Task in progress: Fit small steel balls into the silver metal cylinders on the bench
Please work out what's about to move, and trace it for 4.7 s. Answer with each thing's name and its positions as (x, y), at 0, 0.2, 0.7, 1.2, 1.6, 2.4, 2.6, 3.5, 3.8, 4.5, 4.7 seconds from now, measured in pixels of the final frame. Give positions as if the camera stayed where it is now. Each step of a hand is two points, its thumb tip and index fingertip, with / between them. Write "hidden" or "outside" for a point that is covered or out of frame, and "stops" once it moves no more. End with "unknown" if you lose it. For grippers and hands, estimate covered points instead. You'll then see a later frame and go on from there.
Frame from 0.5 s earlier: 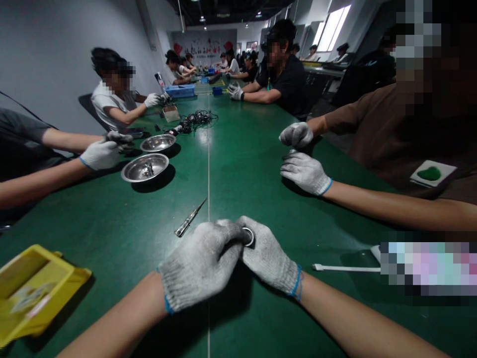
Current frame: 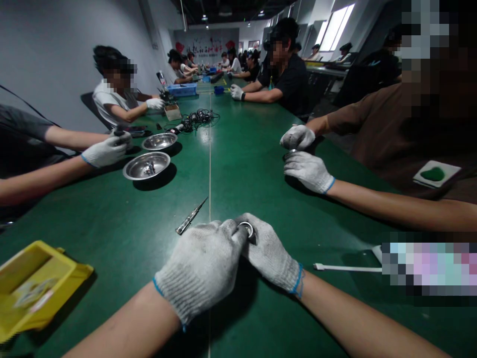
left hand: (229, 248)/(241, 238) (236, 237)/(248, 241) (230, 244)/(245, 239) (237, 240)/(242, 245) (238, 252)/(244, 247) (248, 251)/(250, 250) (245, 249)/(245, 249) (242, 250)/(244, 237) (242, 238)/(249, 241) (238, 239)/(242, 238) (242, 238)/(247, 234)

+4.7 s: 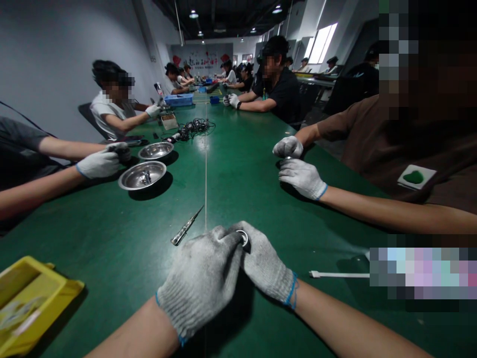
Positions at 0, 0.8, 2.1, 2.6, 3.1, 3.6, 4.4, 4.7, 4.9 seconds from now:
left hand: (237, 247)/(242, 243) (239, 252)/(240, 255) (236, 249)/(244, 244) (237, 247)/(247, 252) (239, 253)/(239, 255) (240, 250)/(242, 243) (240, 252)/(238, 253) (234, 251)/(237, 249) (240, 250)/(242, 242)

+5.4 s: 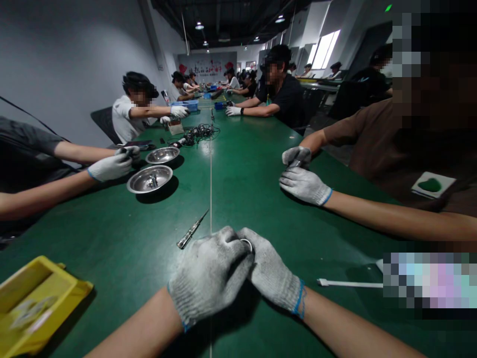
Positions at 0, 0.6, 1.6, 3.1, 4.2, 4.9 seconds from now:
left hand: (249, 258)/(249, 258) (248, 254)/(248, 247) (250, 256)/(251, 248) (248, 260)/(246, 251) (245, 256)/(254, 257) (245, 257)/(246, 265)

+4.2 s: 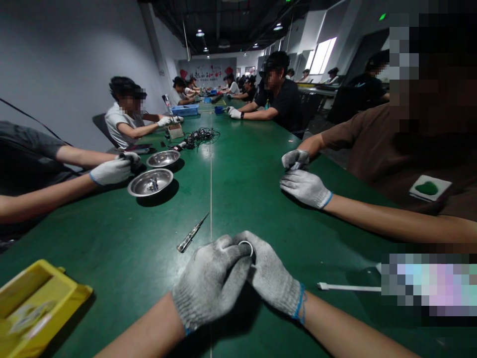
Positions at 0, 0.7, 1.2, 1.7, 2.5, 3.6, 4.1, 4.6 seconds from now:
left hand: (245, 259)/(254, 260) (246, 260)/(246, 268) (250, 263)/(242, 259) (250, 262)/(247, 250) (252, 263)/(250, 254) (251, 266)/(242, 263) (253, 261)/(247, 249) (250, 264)/(248, 247)

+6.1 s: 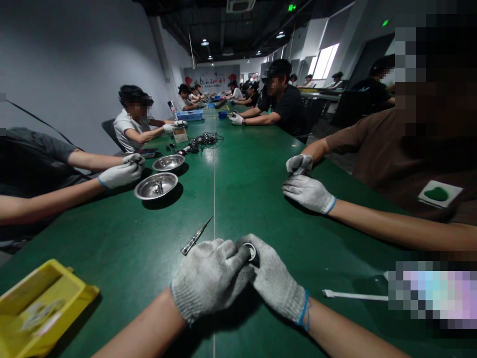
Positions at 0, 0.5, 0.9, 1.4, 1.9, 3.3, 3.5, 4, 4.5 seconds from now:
left hand: (253, 268)/(251, 254) (246, 261)/(252, 258) (248, 261)/(250, 273) (256, 268)/(249, 256) (247, 267)/(257, 260) (248, 271)/(253, 263) (252, 271)/(251, 254) (245, 266)/(258, 263) (247, 272)/(250, 255)

